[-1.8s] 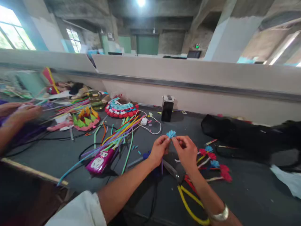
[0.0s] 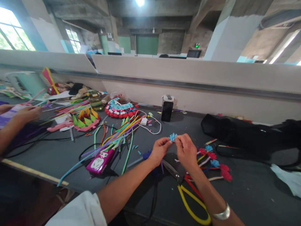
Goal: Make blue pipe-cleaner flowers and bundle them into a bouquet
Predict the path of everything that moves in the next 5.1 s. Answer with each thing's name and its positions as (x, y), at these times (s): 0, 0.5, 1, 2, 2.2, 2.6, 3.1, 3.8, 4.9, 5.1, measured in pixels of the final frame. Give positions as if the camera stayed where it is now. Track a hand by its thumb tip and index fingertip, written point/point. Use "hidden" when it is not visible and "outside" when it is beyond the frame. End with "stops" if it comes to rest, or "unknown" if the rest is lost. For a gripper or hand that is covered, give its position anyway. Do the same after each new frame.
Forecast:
left hand: (175, 141)/(173, 145) (171, 138)/(171, 142) (174, 140)/(172, 145) (175, 142)/(176, 146) (173, 139)/(175, 144) (169, 137)/(171, 141) (173, 140)/(169, 147) (169, 137)/(171, 142) (174, 140)/(173, 139) (174, 140)/(174, 140)
right hand: (178, 139)/(175, 143) (180, 137)/(177, 138) (177, 138)/(176, 140) (175, 139)/(175, 140) (179, 137)/(178, 136) (176, 138)/(174, 138) (176, 139)/(175, 142) (176, 139)/(173, 139) (177, 139)/(175, 141) (177, 138)/(176, 140)

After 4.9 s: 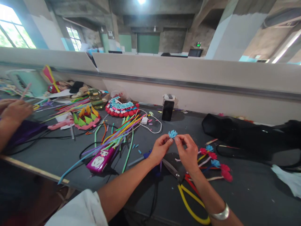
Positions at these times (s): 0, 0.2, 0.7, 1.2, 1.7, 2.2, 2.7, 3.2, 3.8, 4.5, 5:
left hand: (175, 140)/(174, 139) (175, 140)/(175, 139) (175, 141)/(178, 141) (168, 135)/(172, 140) (172, 137)/(171, 144) unknown

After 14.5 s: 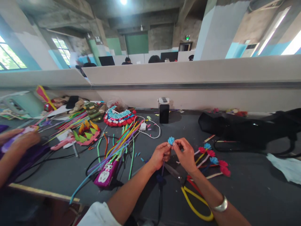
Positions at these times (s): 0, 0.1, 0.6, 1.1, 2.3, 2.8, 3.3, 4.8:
blue pipe-cleaner flower with purple stem: (171, 141) (171, 141) (171, 142) (172, 143) (171, 142) (172, 141) (171, 141) (139, 156)
left hand: (171, 146)/(170, 150) (171, 146)/(170, 150) (171, 145)/(171, 149) (171, 146)/(172, 150) (170, 144)/(171, 144) (170, 146)/(172, 144) (169, 144)/(170, 147) (138, 171)/(139, 170)
right hand: (175, 143)/(174, 147) (175, 143)/(174, 146) (177, 142)/(176, 142) (177, 142)/(176, 143) (178, 142)/(176, 142) (176, 143)/(175, 140) (176, 143)/(175, 140) (157, 210)/(154, 209)

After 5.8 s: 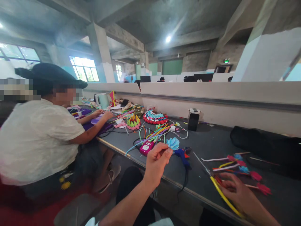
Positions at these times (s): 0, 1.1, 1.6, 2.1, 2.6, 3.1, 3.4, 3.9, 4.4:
blue pipe-cleaner flower with purple stem: (173, 145) (171, 126) (171, 128) (171, 128) (173, 128) (182, 131) (186, 133) (180, 131) (182, 133)
yellow-handled scissors: (214, 181) (190, 144) (187, 148) (187, 146) (188, 148) (196, 156) (198, 158) (199, 157) (198, 159)
left hand: (172, 151)/(171, 153) (171, 128)/(171, 129) (171, 130)/(169, 131) (172, 131)/(170, 132) (174, 131)/(172, 132) (182, 134)/(181, 136) (186, 136)/(185, 137) (180, 134)/(181, 137) (180, 135)/(182, 139)
right hand: (218, 186)/(220, 179) (186, 143)/(187, 138) (184, 145)/(185, 141) (185, 144)/(185, 140) (189, 146)/(187, 140) (195, 153)/(192, 153) (194, 153)/(193, 154) (194, 152)/(195, 154) (193, 155)/(193, 152)

